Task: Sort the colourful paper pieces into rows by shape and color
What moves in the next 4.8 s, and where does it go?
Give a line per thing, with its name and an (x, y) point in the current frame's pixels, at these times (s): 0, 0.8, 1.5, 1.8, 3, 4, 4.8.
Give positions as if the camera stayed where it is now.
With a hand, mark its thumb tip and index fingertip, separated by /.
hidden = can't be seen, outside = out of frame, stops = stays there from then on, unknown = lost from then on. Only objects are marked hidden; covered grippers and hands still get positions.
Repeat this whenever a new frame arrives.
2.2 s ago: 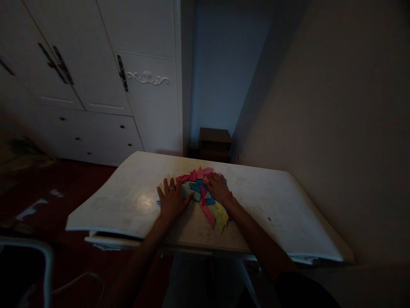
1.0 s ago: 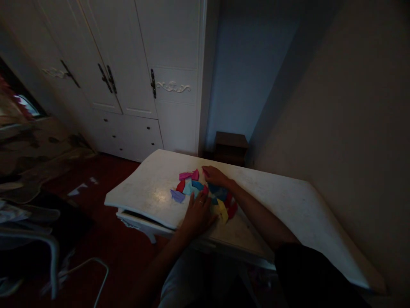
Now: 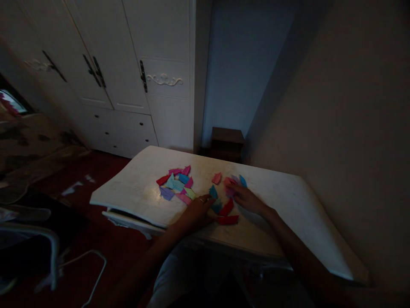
dark red paper boat: (227, 220) (228, 218) (249, 194) (250, 179) (257, 178) stops
left hand: (214, 219)/(216, 200) (209, 189)/(206, 184) (205, 180)/(208, 175) (226, 194)/(228, 184) (223, 189)/(228, 179) (205, 194)/(207, 188) (175, 196)/(174, 187)
right hand: (234, 197)/(225, 184) (226, 230)/(222, 208) (249, 198)/(246, 190) (252, 178)/(250, 175) (240, 190)/(235, 179) (238, 186)/(234, 176) (208, 187)/(206, 179)

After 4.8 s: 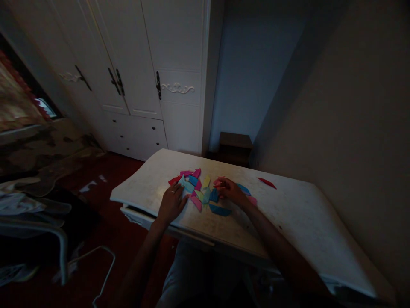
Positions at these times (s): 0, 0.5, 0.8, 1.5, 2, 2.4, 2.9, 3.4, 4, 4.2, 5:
red paper boat: (174, 181) (174, 181) (174, 181) (174, 181) (174, 181) (174, 181) (169, 184) (164, 188) (166, 185) (177, 187) (206, 193)
purple paper boat: hidden hidden (172, 194) (193, 193) (206, 193) hidden hidden hidden hidden hidden (224, 190)
left hand: (187, 196)/(186, 188) (180, 193)/(177, 182) (177, 194)/(171, 181) (208, 193)/(209, 192) (200, 200)/(203, 193) (193, 196)/(195, 185) (180, 191)/(181, 182) (167, 189)/(162, 180) (171, 182)/(171, 182) (199, 184)/(199, 182) (197, 189)/(195, 178)
right hand: (218, 189)/(216, 181) (214, 193)/(209, 181) (219, 191)/(216, 181) (223, 203)/(216, 196) (215, 197)/(208, 187) (213, 198)/(207, 194) (197, 179)/(193, 172) (191, 181)/(190, 170) (193, 179)/(188, 174) (202, 188)/(199, 181) (256, 182)/(256, 174)

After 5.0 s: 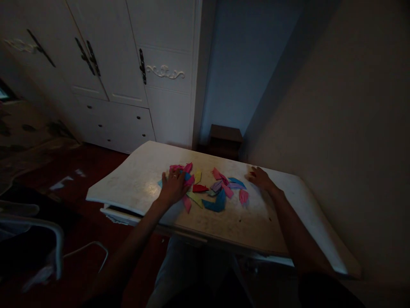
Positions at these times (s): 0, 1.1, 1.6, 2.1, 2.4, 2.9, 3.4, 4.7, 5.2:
crimson paper boat: hidden hidden hidden (179, 186) (178, 183) (149, 178) stops
blue paper boat: (183, 178) (183, 178) (183, 178) (183, 178) (183, 178) (176, 175) (164, 171) stops
left hand: (188, 185)/(186, 174) (157, 173)/(162, 172) (175, 183)/(177, 177) (171, 181)/(173, 178) (180, 184)/(178, 175) (183, 189)/(185, 181) (190, 197)/(193, 183) (183, 187)/(181, 178) (183, 187)/(182, 180)
right hand: (248, 176)/(247, 168) (174, 171)/(174, 164) (182, 170)/(173, 163) (181, 165)/(178, 161) (203, 172)/(204, 165) (197, 193)/(194, 186) (207, 192)/(205, 184) (241, 188)/(239, 184) (240, 176)/(239, 177)

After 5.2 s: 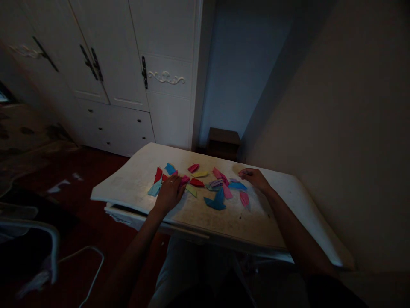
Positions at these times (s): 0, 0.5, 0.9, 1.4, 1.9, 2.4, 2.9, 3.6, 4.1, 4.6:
blue paper boat: (237, 185) (235, 181) (233, 177) (184, 174) (180, 171) stops
light blue paper boat: (154, 188) (154, 188) (154, 188) (154, 188) (154, 188) (171, 191) (186, 194) (176, 192) (168, 189) hidden
left hand: (186, 186)/(184, 179) (183, 184)/(182, 178) (179, 183)/(177, 179) (176, 182)/(177, 177) (180, 183)/(180, 180) (174, 181)/(170, 176) (184, 190)/(181, 180) (179, 195)/(179, 185) (173, 190)/(171, 184) (187, 204)/(192, 196)

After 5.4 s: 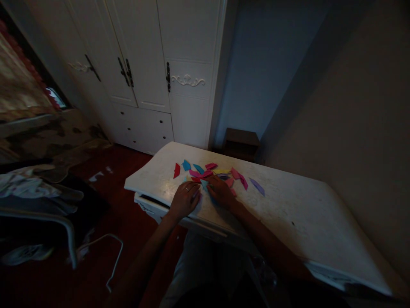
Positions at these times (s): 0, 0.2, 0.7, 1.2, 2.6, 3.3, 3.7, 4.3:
magenta paper boat: (211, 166) (211, 166) (211, 166) (211, 166) (211, 166) (211, 166) (206, 151) (207, 156)
left hand: (199, 194)/(202, 187) (199, 194)/(202, 186) (201, 192)/(200, 179) (209, 177)/(207, 168) (190, 175)/(183, 163) (183, 167)/(183, 166) stops
right hand: (208, 186)/(201, 180) (209, 189)/(201, 182) (229, 188)/(228, 176) (231, 194)/(232, 180) (205, 167)/(204, 166) (203, 170)/(202, 162) (203, 158)/(202, 153) (212, 165)/(209, 157)

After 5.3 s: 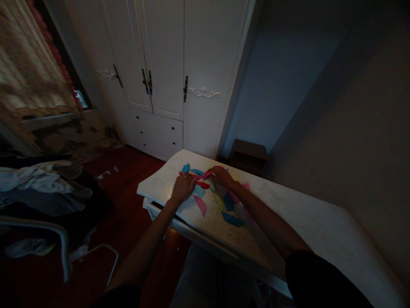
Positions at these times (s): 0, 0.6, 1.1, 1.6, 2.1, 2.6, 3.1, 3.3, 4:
lavender paper boat: hidden hidden hidden hidden (260, 201) (244, 197) stops
left hand: (197, 179)/(198, 179) (194, 177)/(195, 183) (192, 177)/(193, 182) (198, 185)/(198, 181) (203, 199)/(204, 194) (195, 190)/(194, 186) (186, 189)/(185, 176) (186, 187)/(185, 181) (201, 190)/(202, 185)
right hand: (212, 175)/(207, 172) (214, 177)/(213, 174) (211, 172)/(213, 170) (249, 190)/(246, 186) (260, 205)/(257, 193) (248, 201)/(243, 191) (261, 212)/(254, 205) (261, 212)/(253, 207) (261, 214)/(253, 210)

